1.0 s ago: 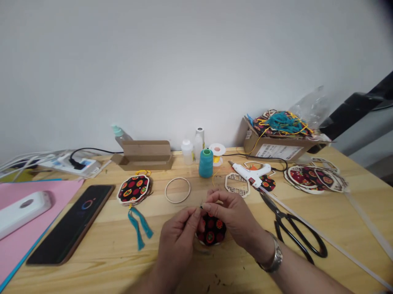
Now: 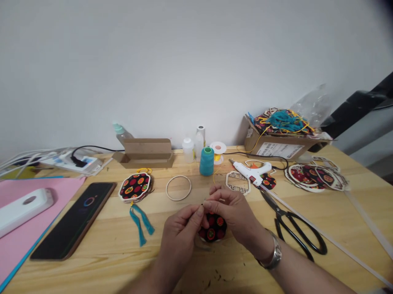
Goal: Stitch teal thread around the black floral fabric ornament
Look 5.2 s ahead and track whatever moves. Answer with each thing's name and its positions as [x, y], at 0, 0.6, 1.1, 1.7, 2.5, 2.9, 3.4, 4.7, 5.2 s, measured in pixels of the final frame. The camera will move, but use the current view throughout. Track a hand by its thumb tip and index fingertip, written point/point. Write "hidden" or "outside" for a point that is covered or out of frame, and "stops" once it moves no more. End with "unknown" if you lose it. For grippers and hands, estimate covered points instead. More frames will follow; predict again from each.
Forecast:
bundle of teal thread strands: [203, 204] [203, 205] [207, 204] [214, 196] [206, 217] [204, 226] [215, 200] [202, 249] [199, 241]
left hand: [204, 209]/[206, 227] [203, 210]/[206, 223] [206, 210]/[211, 219] [199, 205]/[206, 209] [209, 209]/[211, 227] [203, 205]/[209, 214] [194, 199]/[194, 214] [203, 206]/[207, 210] [204, 205]/[206, 211]
right hand: [205, 204]/[207, 207] [205, 203]/[201, 201] [211, 196]/[212, 199] [234, 178]/[234, 186] [210, 238]/[202, 251] [209, 273]/[204, 282] [238, 177]/[237, 180] outside [204, 258]/[206, 265]

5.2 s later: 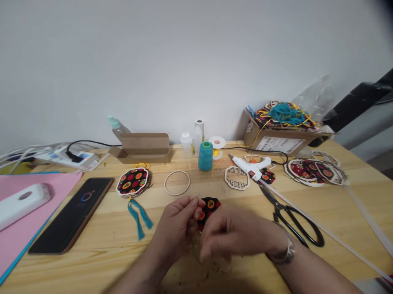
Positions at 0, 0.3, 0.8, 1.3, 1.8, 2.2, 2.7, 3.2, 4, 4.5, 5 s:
black scissors: [288, 215] [288, 215] [288, 215] [288, 215] [288, 215] [288, 215] [288, 215] [280, 217] [274, 234] [253, 179] [239, 219]
bundle of teal thread strands: [196, 234] [200, 201] [200, 202] [201, 201] [201, 203] [199, 203] [199, 203] [197, 201] [198, 198] [196, 197] [191, 196]
left hand: [201, 199]/[204, 205] [204, 203]/[203, 219] [206, 204]/[205, 221] [205, 203]/[205, 216] [203, 206]/[207, 217] [201, 205]/[206, 212] [200, 204]/[205, 210] [197, 199]/[204, 207] [199, 201]/[202, 206] [198, 200]/[202, 206] [193, 197]/[196, 200]
right hand: [201, 251]/[204, 258] [202, 202]/[200, 217] [202, 199]/[205, 207] [201, 197]/[205, 203] [215, 145]/[214, 155] [213, 83]/[214, 86] outside [284, 219]/[282, 222] [265, 244]/[262, 233] [253, 187]/[258, 187] [231, 234]/[227, 231]

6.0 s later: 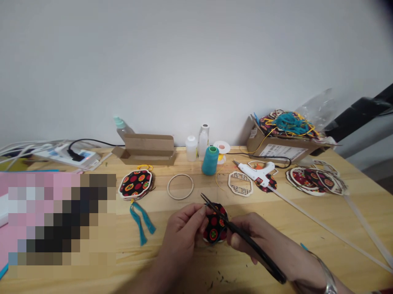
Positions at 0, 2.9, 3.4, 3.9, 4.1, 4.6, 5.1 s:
black scissors: [243, 235] [283, 226] stops
bundle of teal thread strands: [204, 206] [200, 202] [199, 200] [192, 195] [196, 232] stops
left hand: [209, 207]/[214, 212] [203, 203]/[206, 207] [202, 202]/[204, 204] [196, 198]/[197, 200] [193, 196]/[194, 198] [191, 195]/[193, 197] [193, 197]/[195, 200]

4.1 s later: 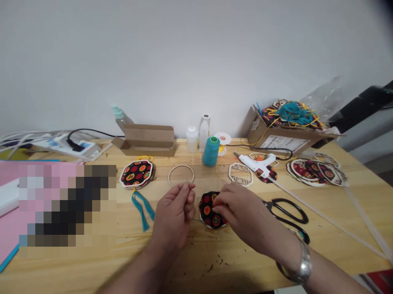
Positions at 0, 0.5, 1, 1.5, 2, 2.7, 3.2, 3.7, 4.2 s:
bundle of teal thread strands: [196, 218] [195, 219] [195, 219] [197, 197] [198, 197] [200, 197] [206, 194] [210, 194] [218, 185]
left hand: [193, 184]/[194, 187] [191, 183]/[193, 185] [192, 185]/[195, 188] [199, 187]/[208, 192] [201, 189]/[207, 189] [204, 190]/[209, 192] [208, 197]/[214, 201] [211, 200]/[216, 209] [203, 196]/[207, 194]
right hand: [215, 204]/[217, 211] [208, 210]/[210, 215] [214, 190]/[212, 195] [207, 203]/[206, 210] [206, 207]/[204, 215] [205, 208]/[203, 214] [207, 198]/[205, 190] [212, 190]/[213, 195] [246, 169]/[247, 177]

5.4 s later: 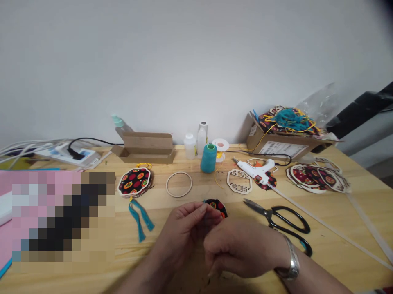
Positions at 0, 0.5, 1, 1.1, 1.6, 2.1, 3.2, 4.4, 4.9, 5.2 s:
black scissors: [279, 220] [279, 220] [279, 220] [279, 220] [279, 220] [279, 220] [273, 219] [275, 219] [284, 220] [292, 220]
bundle of teal thread strands: [205, 224] [204, 242] [208, 217] [208, 218] [208, 211] [207, 210] [204, 262] [208, 266] [204, 256] [203, 255]
left hand: [208, 206]/[215, 211] [206, 204]/[211, 209] [213, 209]/[214, 223] [214, 210]/[215, 223] [213, 210]/[213, 221] [210, 210]/[214, 212] [204, 202]/[206, 206] [204, 201]/[206, 202] [201, 198]/[204, 201] [206, 201]/[209, 209]
right hand: [213, 268]/[212, 276] outside [212, 226]/[203, 191] [210, 241]/[198, 193] [225, 185]/[225, 192] [219, 194]/[207, 185] [275, 230]/[271, 228] [282, 218]/[280, 226] [236, 204]/[234, 213] [216, 208]/[213, 217]

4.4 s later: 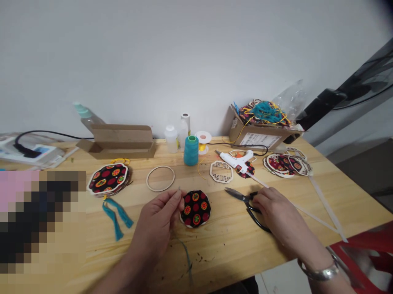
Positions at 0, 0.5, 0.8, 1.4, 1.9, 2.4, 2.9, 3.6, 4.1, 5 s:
black scissors: [251, 203] [258, 202] [264, 201] stops
bundle of teal thread strands: [187, 253] [182, 245] [181, 244] [182, 244] [183, 243] [182, 243] [179, 239] [181, 244] stops
left hand: [183, 193]/[186, 194] [180, 190]/[184, 192] [185, 193]/[189, 200] [185, 196]/[188, 208] [182, 191]/[184, 200] [177, 190]/[179, 197] [174, 187]/[177, 194] [179, 189]/[186, 190] [194, 201]/[194, 217] [188, 198]/[192, 210]
right hand: [257, 202]/[255, 209] [214, 192]/[213, 201] [195, 198]/[193, 207] [196, 194]/[196, 198] [192, 192]/[193, 197] [204, 199]/[201, 203] [214, 175]/[215, 181] [194, 221]/[196, 226] [193, 197]/[192, 202] [197, 184]/[198, 189]

